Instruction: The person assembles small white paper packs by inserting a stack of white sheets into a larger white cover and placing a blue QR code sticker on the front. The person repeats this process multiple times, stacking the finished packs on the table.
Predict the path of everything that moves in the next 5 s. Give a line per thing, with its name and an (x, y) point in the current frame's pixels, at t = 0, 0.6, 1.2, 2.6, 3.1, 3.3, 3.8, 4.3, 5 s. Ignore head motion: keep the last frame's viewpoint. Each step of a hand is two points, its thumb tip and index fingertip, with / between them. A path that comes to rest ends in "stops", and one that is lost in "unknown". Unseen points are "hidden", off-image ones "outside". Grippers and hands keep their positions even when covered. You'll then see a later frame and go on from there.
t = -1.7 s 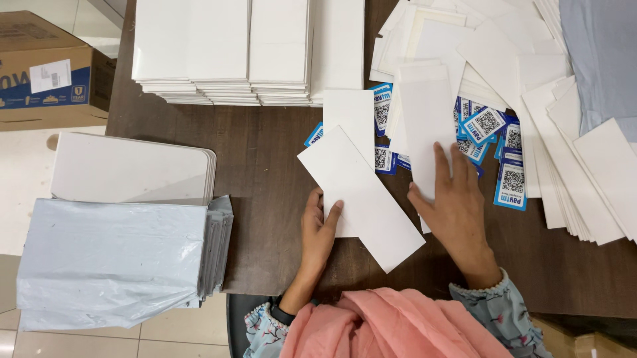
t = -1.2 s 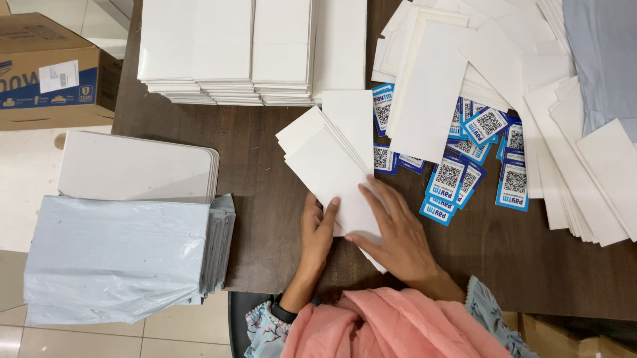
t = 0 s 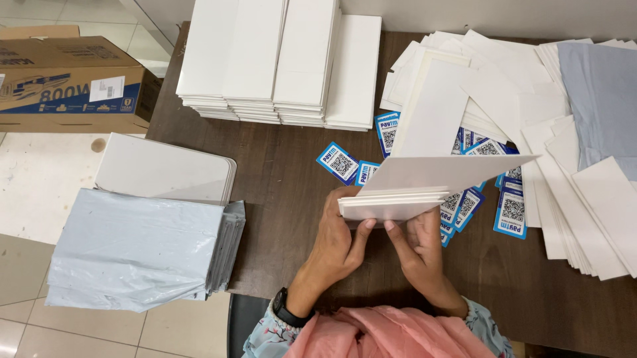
bundle of white paper sheets: (396, 197) (391, 201) (387, 203) (367, 97) (352, 75) (353, 76) (354, 68) stops
bundle of white paper sheets: (435, 114) (435, 114) (435, 114) (435, 114) (435, 114) (435, 114) (435, 114) (437, 133) (396, 180)
left hand: (373, 220)/(358, 192) (369, 225)/(358, 201) (364, 229)/(355, 206) (347, 210)/(351, 201) (344, 210)/(350, 201) (346, 210)/(351, 201) (347, 210)/(352, 202) (346, 208)/(351, 200) (356, 212)/(358, 200)
right hand: (390, 225)/(410, 188) (379, 225)/(399, 189) (378, 235)/(390, 200) (383, 137)/(382, 121) (350, 138)/(371, 101) (349, 151)/(376, 96) (351, 133)/(377, 83) (379, 194)/(405, 134) (409, 171)/(420, 148)

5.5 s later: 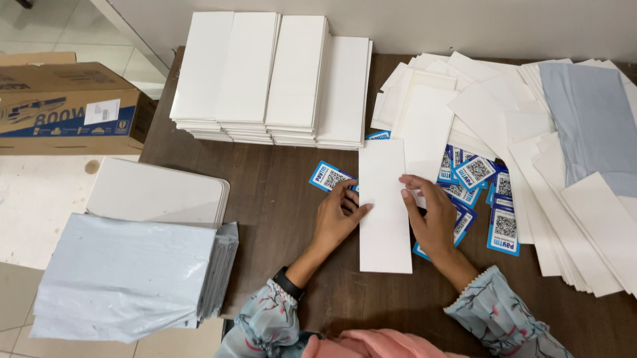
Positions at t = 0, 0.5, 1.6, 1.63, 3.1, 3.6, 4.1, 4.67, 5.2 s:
bundle of white paper sheets: (384, 206) (376, 217) (370, 204) (368, 205) (358, 206) (356, 206) (358, 204) (370, 198) (367, 198)
left hand: (368, 206)/(354, 183) (354, 207)/(361, 187) (343, 191)/(353, 185) (342, 191)/(352, 185) (337, 189)/(352, 189) (352, 199)/(354, 190) (346, 190)/(353, 188) (355, 201)/(353, 188) (345, 195)/(347, 188)
right hand: (404, 192)/(404, 180) (401, 204)/(420, 160) (401, 282)/(385, 229) (405, 280)/(388, 225) (416, 239)/(412, 209) (411, 207)/(436, 166) (447, 194)/(446, 173) (419, 202)/(430, 170) (458, 185)/(459, 163)

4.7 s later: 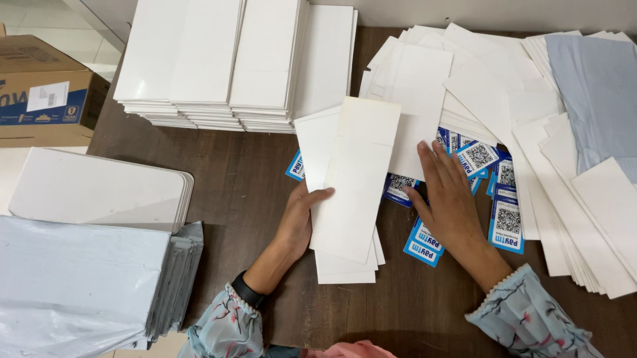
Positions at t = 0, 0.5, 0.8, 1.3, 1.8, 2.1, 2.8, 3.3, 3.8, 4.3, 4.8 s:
bundle of white paper sheets: (348, 187) (345, 187) (343, 189) (324, 188) (341, 178) (422, 217) (384, 151) (369, 158) (320, 70) stops
left hand: (330, 191)/(330, 175) (319, 184)/(323, 175) (311, 181)/(326, 178) (281, 173)/(303, 167) (334, 201)/(318, 180) (377, 237)/(364, 209) (357, 225)/(346, 210) (345, 217)/(353, 208) (294, 128)/(302, 129) (296, 116)/(312, 117) (353, 165)/(352, 147)
right hand: (405, 190)/(417, 152) (449, 169)/(451, 142) (375, 240)/(368, 210) (358, 246)/(355, 211) (370, 240)/(382, 193) (384, 234)/(390, 204) (376, 227)/(385, 188) (383, 213)/(375, 192) (382, 210)/(367, 195) (380, 209)/(367, 197) (401, 186)/(431, 147)

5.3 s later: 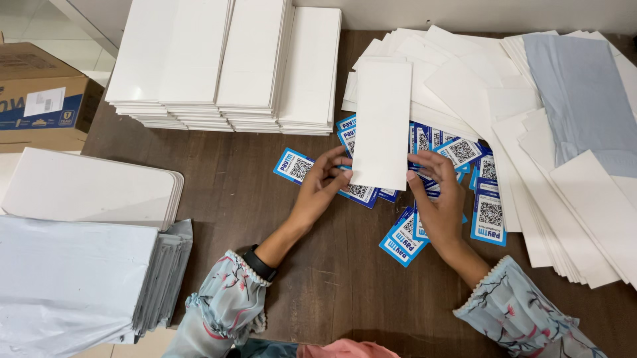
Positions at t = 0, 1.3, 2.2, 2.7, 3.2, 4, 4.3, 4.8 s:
bundle of white paper sheets: (382, 125) (397, 135) (405, 136) (375, 125) (382, 125) (311, 81) (312, 81) (308, 75)
left hand: (349, 174)/(345, 149) (353, 196)/(350, 173) (353, 193)/(349, 174) (359, 189)/(356, 164) (362, 188)/(372, 181) (291, 139)/(311, 145) (289, 139)/(315, 156) (287, 136)/(316, 129)
right hand: (409, 172)/(419, 154) (387, 199)/(398, 185) (383, 204)/(395, 181) (387, 198)/(393, 168) (395, 190)/(398, 161) (393, 187)/(385, 171) stops

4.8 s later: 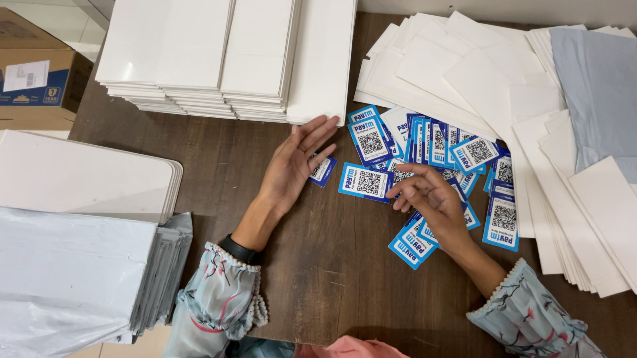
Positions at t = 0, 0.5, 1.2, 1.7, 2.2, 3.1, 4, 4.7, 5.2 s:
bundle of white paper sheets: (321, 58) (322, 42) stops
blue-grey plastic mailer: (598, 94) (598, 94) (598, 94) (598, 94) (634, 104) (345, 132) (330, 107) (43, 251) (99, 254)
long white paper sheet: (609, 214) (609, 214) (615, 225) (385, 200) stops
long white paper sheet: hidden hidden outside (516, 151) (507, 191) stops
left hand: (295, 125)/(326, 118) (319, 134)/(347, 135) (341, 153)/(358, 157) (340, 151)/(356, 157) (340, 153)/(356, 159) (353, 185)/(356, 158) (344, 204)/(364, 167) (347, 181)/(363, 160) (348, 156)/(367, 150)
right hand: (407, 187)/(398, 169) (416, 178)/(409, 166) (574, 211)/outside (469, 146)/(517, 117) (615, 157)/(623, 136) (415, 141)/(433, 116) (410, 157)/(407, 146) (96, 249)/(104, 251) (161, 223)/(154, 187)

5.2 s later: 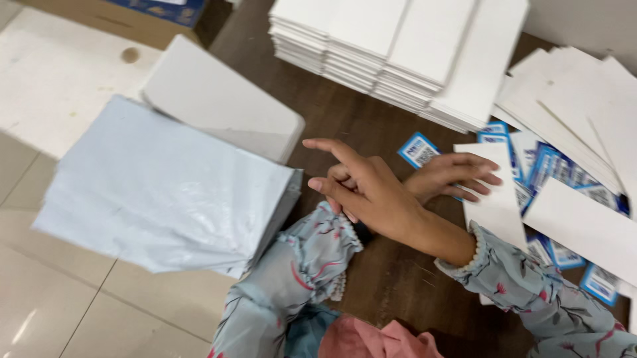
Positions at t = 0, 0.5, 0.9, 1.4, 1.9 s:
long white paper sheet: (492, 209) (504, 214) (518, 212) (492, 198) (499, 191)
left hand: (484, 169)/(497, 167) (478, 146)/(488, 158) (502, 188)/(490, 209) (494, 199)/(499, 183) (488, 196)/(497, 186)
right hand: (317, 187)/(309, 146) (476, 267)/(555, 218) (512, 262)/(562, 216) (514, 282)/(533, 229) (592, 282)/outside

